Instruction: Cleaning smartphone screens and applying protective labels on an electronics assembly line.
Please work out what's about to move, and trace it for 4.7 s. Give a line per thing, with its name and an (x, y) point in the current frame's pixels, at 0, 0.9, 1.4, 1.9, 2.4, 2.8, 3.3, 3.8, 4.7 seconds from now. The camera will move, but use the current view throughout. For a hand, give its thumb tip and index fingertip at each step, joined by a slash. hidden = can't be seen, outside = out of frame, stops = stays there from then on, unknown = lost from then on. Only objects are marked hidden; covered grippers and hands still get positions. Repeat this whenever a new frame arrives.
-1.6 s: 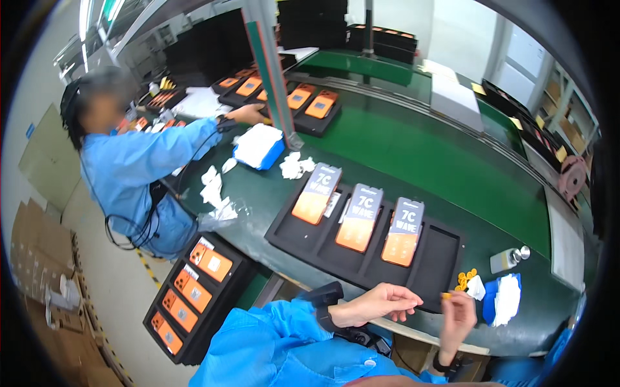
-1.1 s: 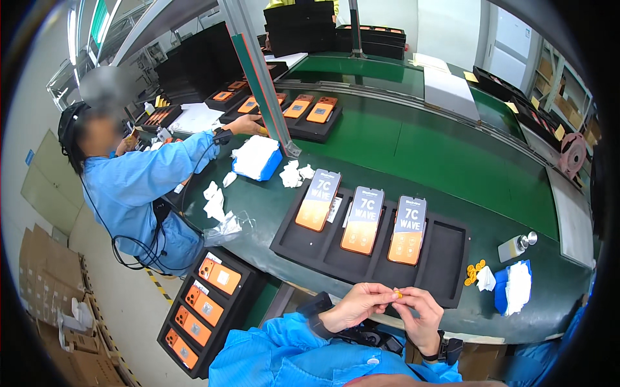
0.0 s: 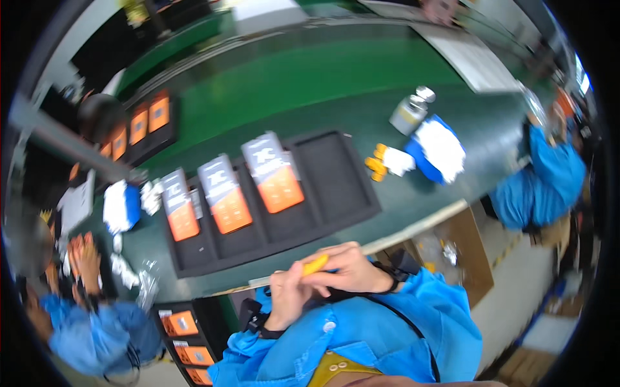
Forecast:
left hand: (296, 263)/(323, 273) (297, 266)/(325, 257) (294, 268)/(306, 254) (327, 275)/(317, 252) (327, 275)/(319, 255) (325, 273)/(306, 242) (316, 258)/(303, 230) (270, 246)/(299, 232) (321, 246)/(298, 216)
right hand: (310, 280)/(305, 271) (312, 281)/(309, 273) (308, 272)/(304, 268) (306, 272)/(303, 268) (315, 268)/(309, 265) (309, 263)/(304, 260) (386, 202)/(385, 196) (382, 183)/(385, 180) (329, 252)/(323, 240)

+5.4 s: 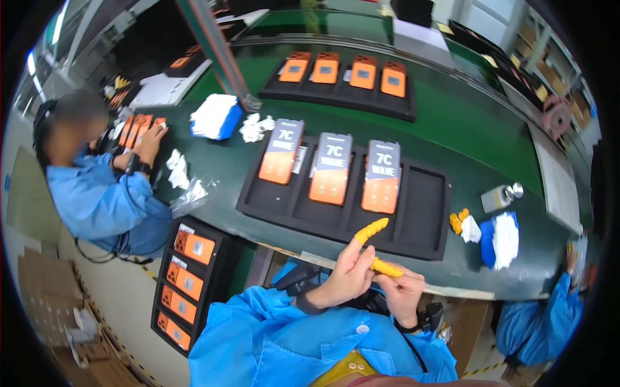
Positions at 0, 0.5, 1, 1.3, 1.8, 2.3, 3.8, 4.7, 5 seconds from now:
stack of black foam trays with orange phones: (188, 286) (188, 286) (188, 286) (188, 286) (188, 286) (188, 286) (188, 286) (188, 286) (203, 283)
left hand: (375, 251)/(381, 227) (377, 280)/(392, 252) (377, 246)/(398, 261) (393, 249)/(403, 255) (382, 241)/(397, 248) (406, 247)/(411, 246) (271, 304)/(275, 299) (171, 361)/(173, 352) (188, 345)/(195, 334)
right hand: (376, 275)/(377, 264) (374, 279)/(374, 270) (459, 235)/(463, 229) (460, 234)/(462, 233) (462, 228)/(465, 230) (457, 230)/(458, 224) (268, 327)/(252, 310) (243, 225)/(251, 226) (241, 220)/(240, 224)

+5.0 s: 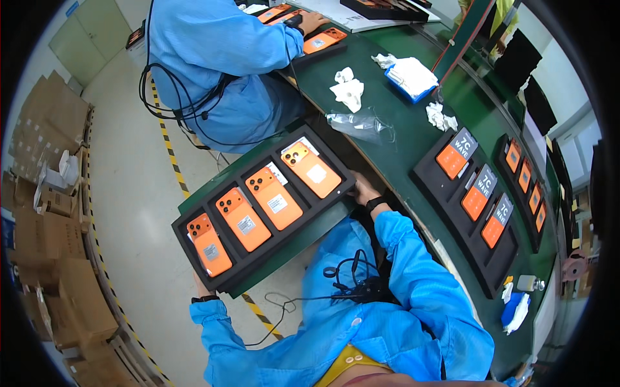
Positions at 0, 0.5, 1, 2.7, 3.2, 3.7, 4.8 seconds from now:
stack of black foam trays with orange phones: (263, 205) (254, 225) (250, 248) (432, 118) (512, 135) (492, 93) (489, 63)
right hand: (345, 170)/(338, 172) (337, 190)/(326, 197) (321, 211)/(323, 220) (523, 163)/(513, 162) (535, 213)/(529, 209) (529, 148)/(524, 146) (450, 116)/(467, 106)

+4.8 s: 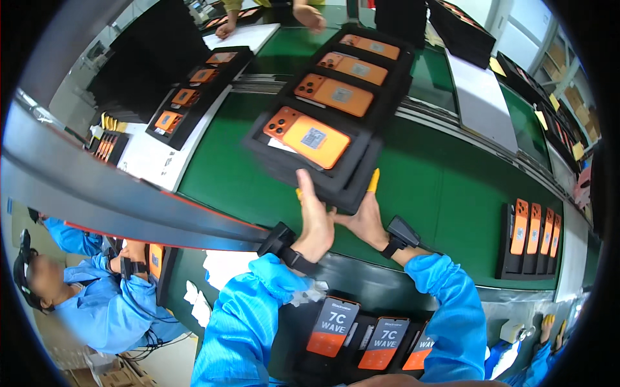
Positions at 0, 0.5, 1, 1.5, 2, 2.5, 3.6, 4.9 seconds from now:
stack of black foam trays with orange phones: (334, 108) (312, 88) (296, 101) stops
left hand: (299, 171)/(310, 172) (345, 234)/(330, 210) (92, 217)/(108, 207) (148, 351)/(163, 321) outside outside/(324, 384) (399, 384)/(405, 376) outside/(399, 386)
right hand: (332, 214)/(352, 172) (326, 166)/(340, 148) (291, 156)/(312, 163) (280, 312)/(305, 297) outside outside (481, 338)/(491, 328) outside

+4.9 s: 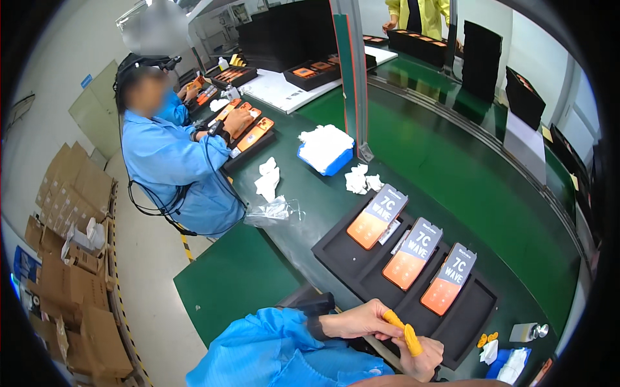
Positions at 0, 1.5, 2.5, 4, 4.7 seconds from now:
left hand: (399, 334)/(404, 337) (226, 114)/(246, 113) (401, 348)/(409, 348) (423, 346)/(436, 329) (408, 320)/(415, 315)
right hand: (394, 339)/(402, 335) (395, 332)/(393, 316) (388, 350)/(413, 330) (453, 342)/(457, 337) (400, 333)/(406, 327)

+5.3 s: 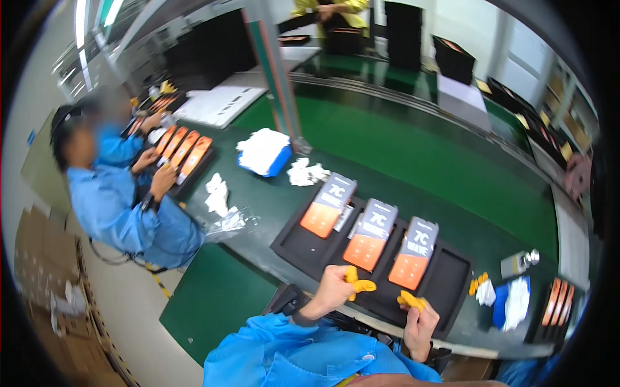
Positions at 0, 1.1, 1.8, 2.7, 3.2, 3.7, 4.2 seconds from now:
white cleaning wipe: (485, 293) (485, 293) (483, 290) (422, 310) (534, 254) (526, 256) (524, 259)
left hand: (369, 283)/(354, 290) (368, 314)/(379, 298) (374, 316)/(383, 303) (417, 309)/(420, 309) (393, 277)/(383, 254) (399, 281)/(398, 257) (395, 281)/(389, 279)
right hand: (410, 305)/(405, 298) (469, 295)/(474, 298) (490, 289)/(492, 289) (437, 301)/(431, 291) (527, 268)/(530, 259) (519, 270)/(519, 267) (519, 271)/(519, 267)

